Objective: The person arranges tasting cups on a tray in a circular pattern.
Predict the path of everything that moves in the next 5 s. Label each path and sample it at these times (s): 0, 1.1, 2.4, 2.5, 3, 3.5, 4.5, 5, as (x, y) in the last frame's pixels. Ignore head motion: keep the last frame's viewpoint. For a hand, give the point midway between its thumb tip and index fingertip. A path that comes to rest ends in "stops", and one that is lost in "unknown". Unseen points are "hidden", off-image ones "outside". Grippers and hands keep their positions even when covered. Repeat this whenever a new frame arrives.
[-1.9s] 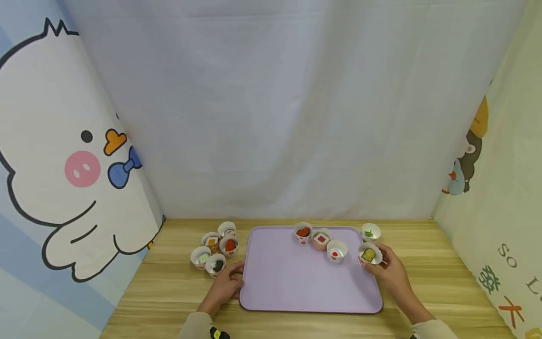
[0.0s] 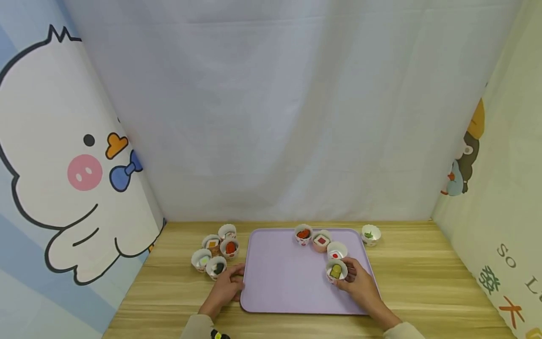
white cup with green leaf sample: (370, 234) (370, 234) (370, 234) (370, 234) (371, 234) (371, 234) (381, 233) (388, 237)
right hand: (330, 265) (352, 244) (365, 228) (365, 228) (365, 229) (362, 231) (372, 229) (378, 232)

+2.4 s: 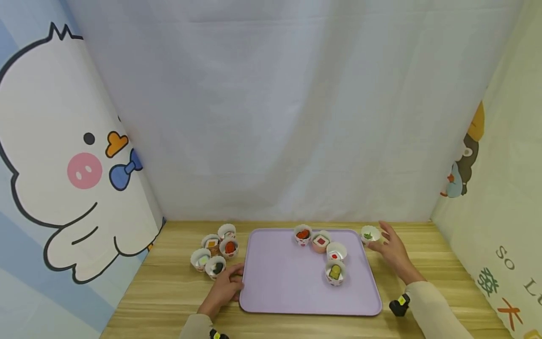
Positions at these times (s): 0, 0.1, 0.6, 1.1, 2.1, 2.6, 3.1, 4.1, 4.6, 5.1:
white cup with green leaf sample: (370, 235) (370, 235) (370, 235) (370, 235) (381, 234) (388, 238) (382, 250) (352, 283) (341, 292) (335, 294)
right hand: (365, 229) (364, 229) (365, 230) (362, 232) (371, 230) (377, 233) (372, 243) (344, 274) (332, 283) (327, 286)

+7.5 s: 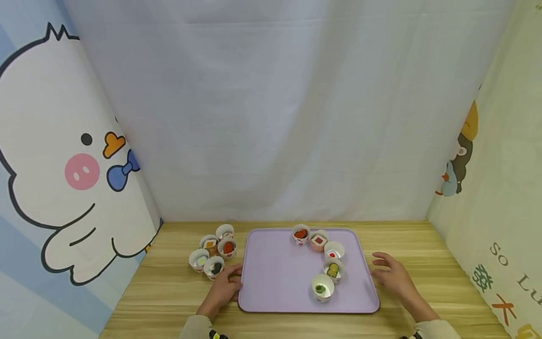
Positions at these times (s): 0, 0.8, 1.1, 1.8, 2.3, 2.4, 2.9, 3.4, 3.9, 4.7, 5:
left hand: (242, 270) (242, 269) (241, 270) (237, 267) (218, 257) (214, 257) (206, 265) (210, 264) stops

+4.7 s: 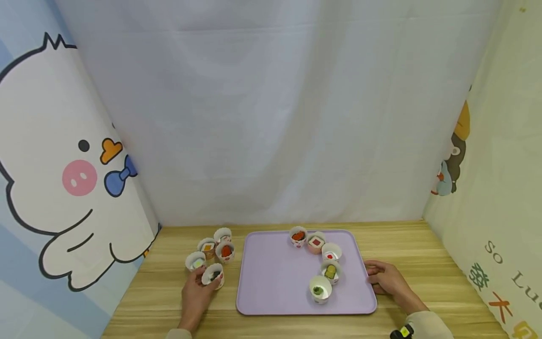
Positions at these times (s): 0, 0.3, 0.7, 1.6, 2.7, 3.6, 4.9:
white cup with dark green sample: (213, 276) (211, 275) (224, 271) (270, 284) (298, 295) stops
left hand: (213, 267) (212, 267) (224, 264) (269, 276) (295, 287) (288, 280) (214, 252)

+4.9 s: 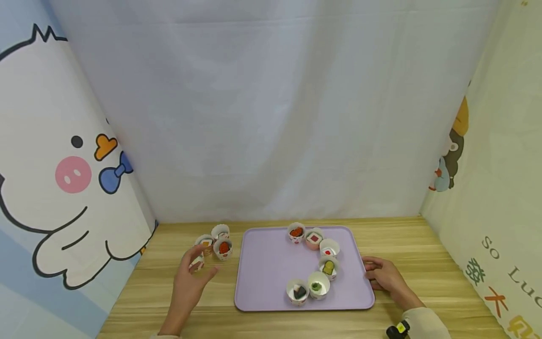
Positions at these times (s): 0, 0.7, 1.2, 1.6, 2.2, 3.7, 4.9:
white cup with pale green sample: (195, 261) (195, 261) (195, 261) (194, 259) (194, 259) (226, 263) (267, 276)
left hand: (212, 249) (181, 244) (188, 251) (195, 252) (198, 252) (228, 256) (267, 268)

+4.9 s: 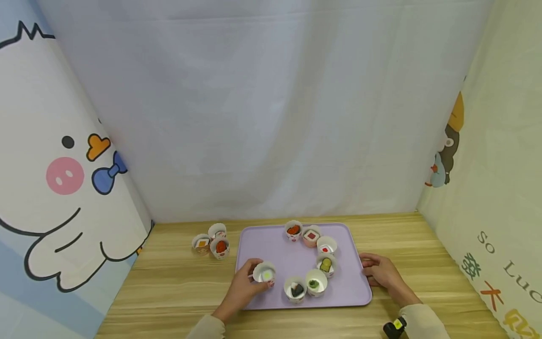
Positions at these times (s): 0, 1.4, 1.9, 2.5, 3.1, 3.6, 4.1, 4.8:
white cup with pale green sample: (264, 275) (275, 280) stops
left hand: (265, 266) (274, 273) (272, 273) (254, 262) (225, 248) (207, 238) (198, 234) (196, 237)

